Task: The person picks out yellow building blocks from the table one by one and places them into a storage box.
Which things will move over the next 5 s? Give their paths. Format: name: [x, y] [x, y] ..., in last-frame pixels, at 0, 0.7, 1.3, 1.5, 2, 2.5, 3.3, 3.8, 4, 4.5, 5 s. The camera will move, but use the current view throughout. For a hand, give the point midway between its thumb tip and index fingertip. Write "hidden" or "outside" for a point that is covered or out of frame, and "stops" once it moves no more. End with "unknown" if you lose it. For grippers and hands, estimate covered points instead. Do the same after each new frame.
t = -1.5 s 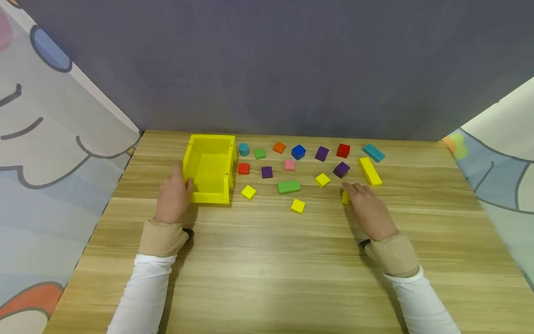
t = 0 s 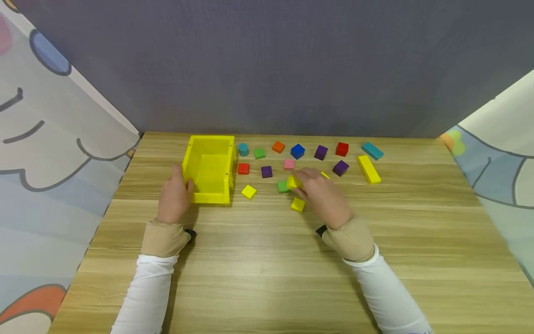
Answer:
yellow square block: [294, 182] [257, 179] [232, 177] [225, 177] [213, 178] hidden hidden hidden [206, 187] stops
right hand: [292, 184] [255, 181] [227, 179] [219, 179] [208, 180] [206, 178] [208, 187] [198, 194] [202, 194] [228, 186] [243, 194]

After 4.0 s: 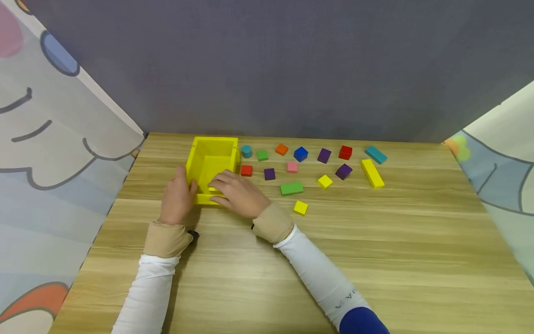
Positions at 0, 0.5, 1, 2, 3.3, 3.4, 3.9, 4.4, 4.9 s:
yellow square block: [252, 191] [252, 191] [251, 193] [251, 186] [218, 180] [215, 180] [207, 179] [205, 180] hidden
right hand: [205, 195] [231, 188] [245, 196] [249, 187] [214, 182] [212, 182] [205, 182] stops

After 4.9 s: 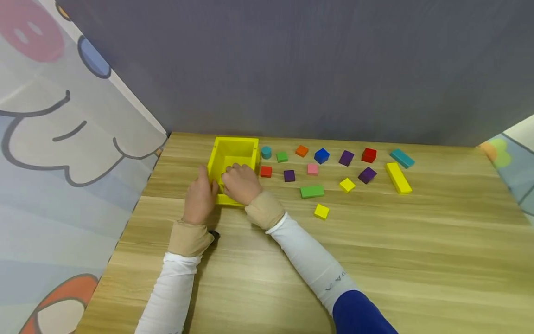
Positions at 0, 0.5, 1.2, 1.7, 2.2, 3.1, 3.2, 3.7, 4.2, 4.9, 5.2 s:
yellow square block: [321, 212] [321, 212] [321, 212] [321, 212] [321, 211] [321, 210] [321, 210] [318, 204] [305, 196] [275, 185] [265, 182]
right hand: [225, 185] [223, 184] [236, 186] [255, 195] [286, 204] [317, 214] [317, 215] [313, 208] [301, 199] [269, 187] [259, 182]

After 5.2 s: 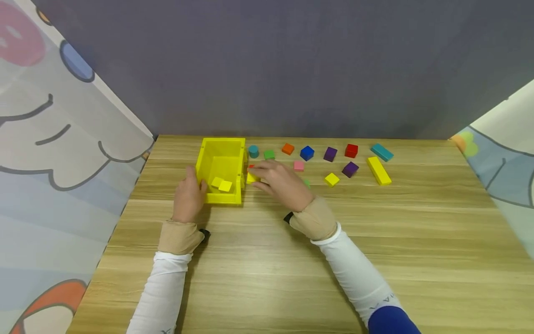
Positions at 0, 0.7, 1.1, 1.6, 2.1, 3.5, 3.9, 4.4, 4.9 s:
yellow square block: [252, 178] [232, 173] [225, 175] hidden hidden hidden hidden [223, 178] [223, 178]
right hand: [247, 179] [225, 173] [219, 177] [223, 176] [220, 179] [219, 177] [217, 177] [229, 181] [253, 182]

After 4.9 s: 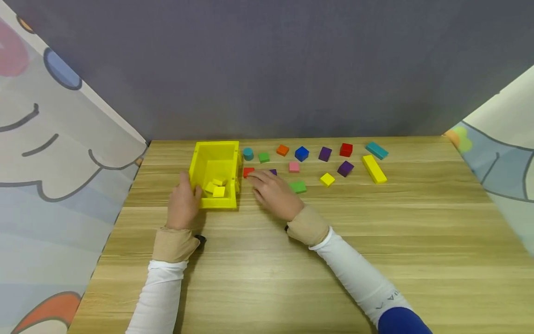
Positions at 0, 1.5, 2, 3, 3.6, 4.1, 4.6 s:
yellow square block: [327, 179] [326, 179] [326, 178] [313, 172] [300, 170] [289, 168] [275, 168]
right hand: [247, 185] [321, 176] [327, 179] [313, 173] [299, 171] [287, 169] [272, 170]

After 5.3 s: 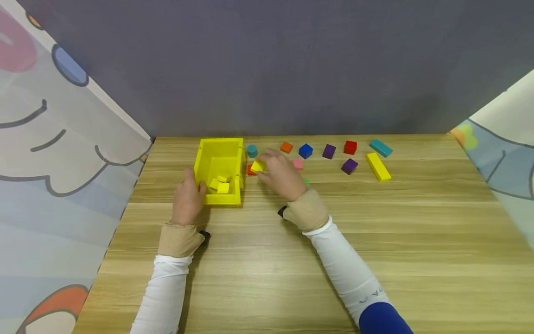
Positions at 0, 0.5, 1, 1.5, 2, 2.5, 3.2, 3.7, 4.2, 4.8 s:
yellow square block: [258, 166] [240, 168] [224, 171] [212, 178] hidden hidden [213, 171] stops
right hand: [254, 166] [235, 168] [217, 173] [210, 182] [212, 180] [211, 175] [213, 174] [224, 174] [250, 171] [299, 168]

